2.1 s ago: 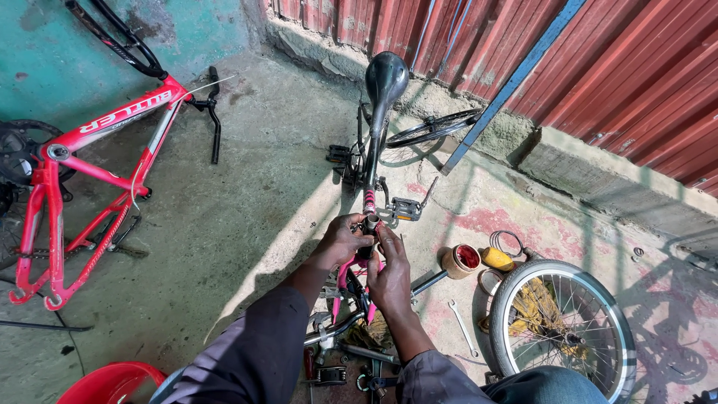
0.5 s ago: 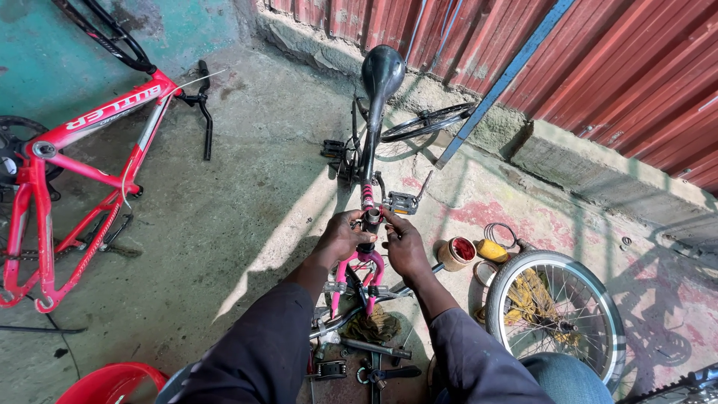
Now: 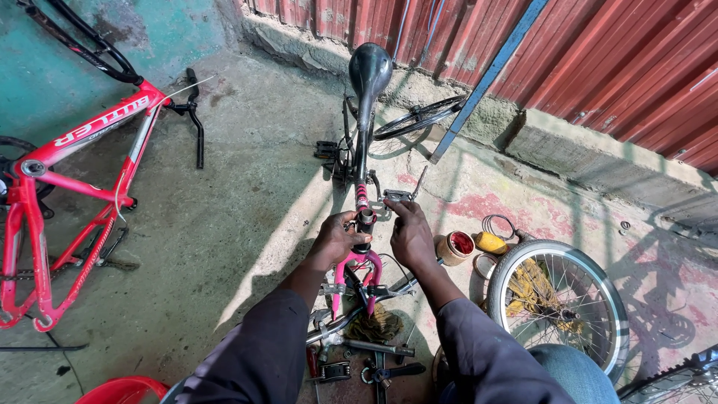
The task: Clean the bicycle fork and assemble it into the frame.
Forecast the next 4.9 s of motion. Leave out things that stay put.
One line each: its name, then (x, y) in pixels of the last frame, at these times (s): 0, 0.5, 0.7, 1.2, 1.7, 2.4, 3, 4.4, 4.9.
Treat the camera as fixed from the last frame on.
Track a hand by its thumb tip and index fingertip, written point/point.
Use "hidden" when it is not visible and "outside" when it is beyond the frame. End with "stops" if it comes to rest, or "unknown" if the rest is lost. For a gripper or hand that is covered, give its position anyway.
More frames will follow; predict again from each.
right hand: (402, 224)/(385, 201) (391, 216)/(372, 206) (399, 223)/(379, 213) (386, 232)/(368, 220) (376, 242)/(359, 222) (391, 241)/(381, 219) (387, 239)/(381, 213) (390, 229)/(375, 210) (396, 222)/(375, 211)

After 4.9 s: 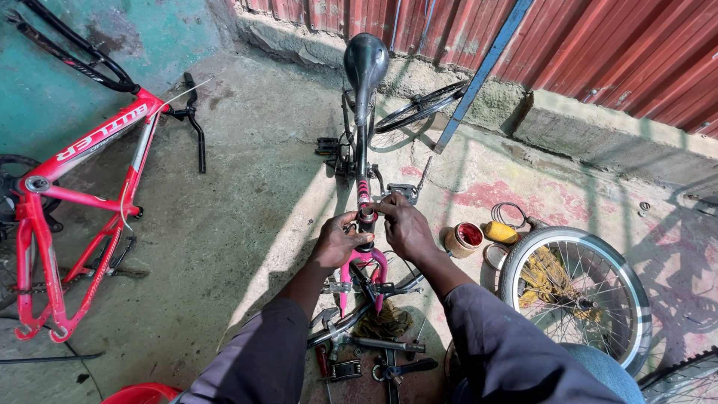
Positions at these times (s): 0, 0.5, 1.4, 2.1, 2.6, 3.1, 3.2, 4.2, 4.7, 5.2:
black bicycle frame with pink stripes and saddle: (362, 164) (368, 154) (375, 132) (353, 143) (360, 156) (362, 158) (365, 158) (355, 154) stops
pink bicycle fork: (363, 258) (375, 254) (387, 238) (375, 257) (347, 272) (347, 274) (350, 274) (343, 268) stops
left hand: (379, 236)/(376, 216) (379, 225)/(370, 214) (375, 214)/(358, 213) (379, 224)/(367, 218) (384, 228)/(384, 222) (395, 229)/(386, 220) (389, 230)/(385, 221) (391, 222)/(384, 216) (393, 226)/(385, 219) (396, 229)/(387, 222)
right hand: (391, 218)/(368, 207) (398, 211)/(398, 203) (466, 252)/(477, 228) (448, 185)/(445, 179) (387, 213)/(378, 189) (380, 227)/(374, 203) (382, 228)/(376, 207) (375, 219)/(383, 201) (374, 221)/(380, 200) (391, 223)/(403, 198)

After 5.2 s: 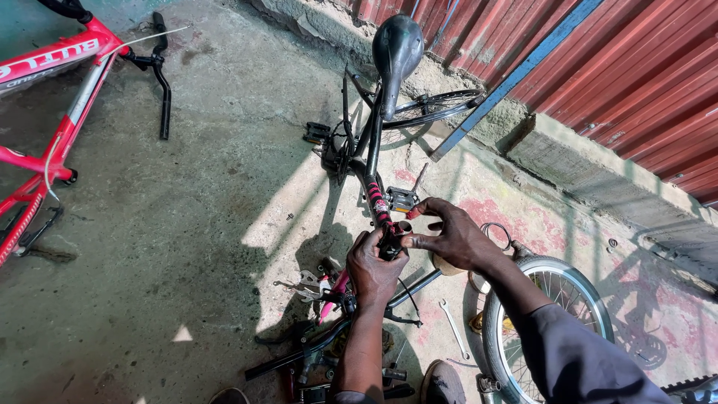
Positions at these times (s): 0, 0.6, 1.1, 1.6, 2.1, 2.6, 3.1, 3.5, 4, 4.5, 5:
black bicycle frame with pink stripes and saddle: (371, 164) (380, 160) (382, 157) (388, 165) (392, 167) (393, 169) (383, 169) (385, 167) (381, 167) (376, 165) (373, 167)
pink bicycle fork: (340, 286) (383, 274) (368, 257) (374, 265) (374, 270) (378, 272) (369, 269) (370, 269) (365, 268) stops
left hand: (401, 248)/(392, 240) (391, 244)/(392, 228) (379, 205)/(381, 204) (383, 221)/(384, 219) (369, 235)/(372, 228) (381, 242)/(368, 226) (379, 237)/(372, 221) (384, 237)/(385, 227) (380, 236)/(386, 228) (385, 245)/(379, 229) (374, 246)/(370, 230)
right hand: (400, 243)/(412, 216) (391, 240)/(417, 190) (380, 232)/(408, 199) (402, 213)/(408, 200) (400, 211)/(406, 201) (390, 214)/(404, 203) (390, 222)/(401, 205) (393, 220)/(399, 208) (386, 220)/(399, 207) (398, 235)/(392, 217) (397, 239)/(390, 225)

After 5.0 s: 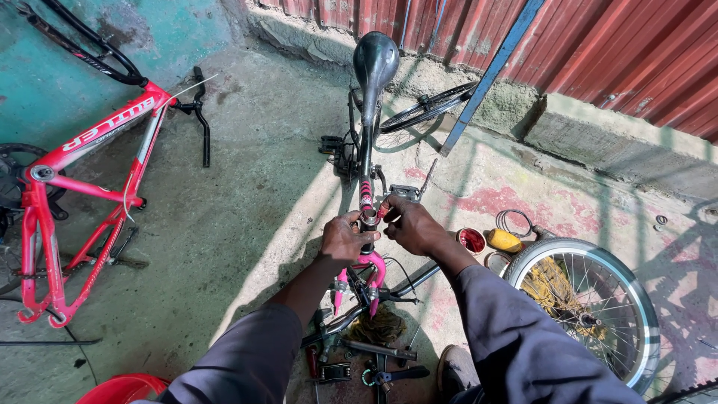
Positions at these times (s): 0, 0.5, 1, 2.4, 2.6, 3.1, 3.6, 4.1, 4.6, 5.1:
left hand: (375, 236)/(370, 222) (374, 235)/(369, 220) (380, 236)/(374, 220) (369, 237)/(370, 221) (371, 234)/(368, 220) (380, 237)/(379, 218) (379, 239)/(375, 219) (381, 237)/(378, 227) (384, 239)/(384, 217) (383, 240)/(384, 221)
right hand: (391, 227)/(383, 215) (393, 241)/(401, 235) (389, 224)/(383, 211) (367, 225)/(359, 207) (366, 229)/(360, 215) (383, 242)/(381, 230) (396, 211)/(391, 197) (373, 237)/(368, 215) (373, 223)/(371, 201) (371, 231)/(371, 211)

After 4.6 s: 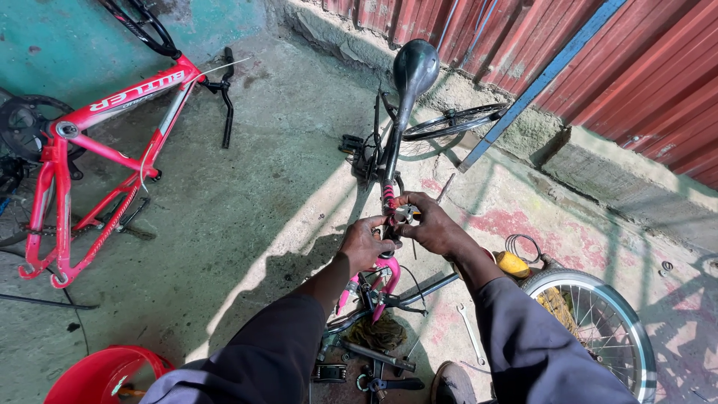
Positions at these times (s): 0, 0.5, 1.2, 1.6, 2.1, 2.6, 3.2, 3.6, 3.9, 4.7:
black bicycle frame with pink stripes and saddle: (390, 168) (391, 169) (389, 169) (390, 169) (394, 169) (398, 169) (401, 169) (399, 158) (396, 160) (405, 163)
pink bicycle fork: (383, 264) (384, 265) (383, 266) (383, 266) (384, 266) (389, 267) (396, 269) (363, 267) (363, 267) (367, 273)
left hand: (401, 246)/(404, 224) (400, 247)/(403, 228) (401, 245)/(404, 226) (401, 247)/(402, 228) (406, 246)/(406, 226) (405, 247)/(403, 229) (403, 248)/(399, 231) (410, 239)/(403, 221) (413, 239)/(403, 222) (418, 238)/(406, 220)
right hand: (393, 228)/(394, 206) (390, 235)/(392, 216) (386, 238)/(395, 212) (382, 246)/(389, 218) (407, 239)/(416, 215) (404, 245)/(412, 215) (405, 236)/(410, 213) (416, 206)/(410, 207) (428, 175)/(400, 202) (442, 220)/(430, 214)

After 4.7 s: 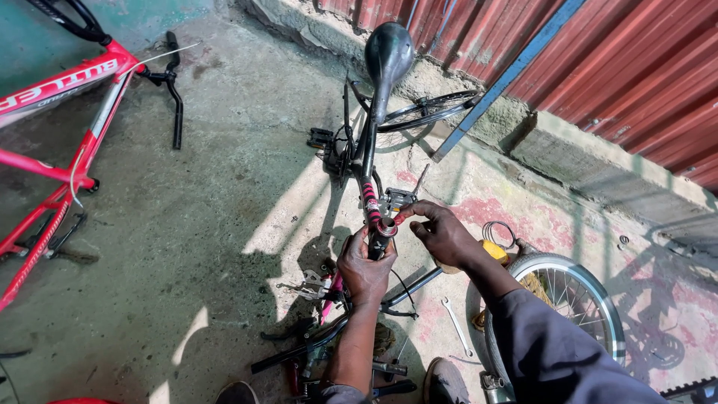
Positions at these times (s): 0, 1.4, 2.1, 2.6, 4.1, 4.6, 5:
left hand: (386, 245)/(374, 226) (391, 246)/(376, 225) (393, 254)/(377, 228) (393, 253)/(378, 226) (391, 250)/(376, 228) (382, 247)/(372, 223) (393, 259)/(379, 230)
right hand: (411, 225)/(398, 219) (411, 247)/(402, 228) (382, 239)/(385, 221) (415, 263)/(421, 276) (389, 263)/(397, 231) (369, 266)/(394, 240) (393, 262)/(389, 235)

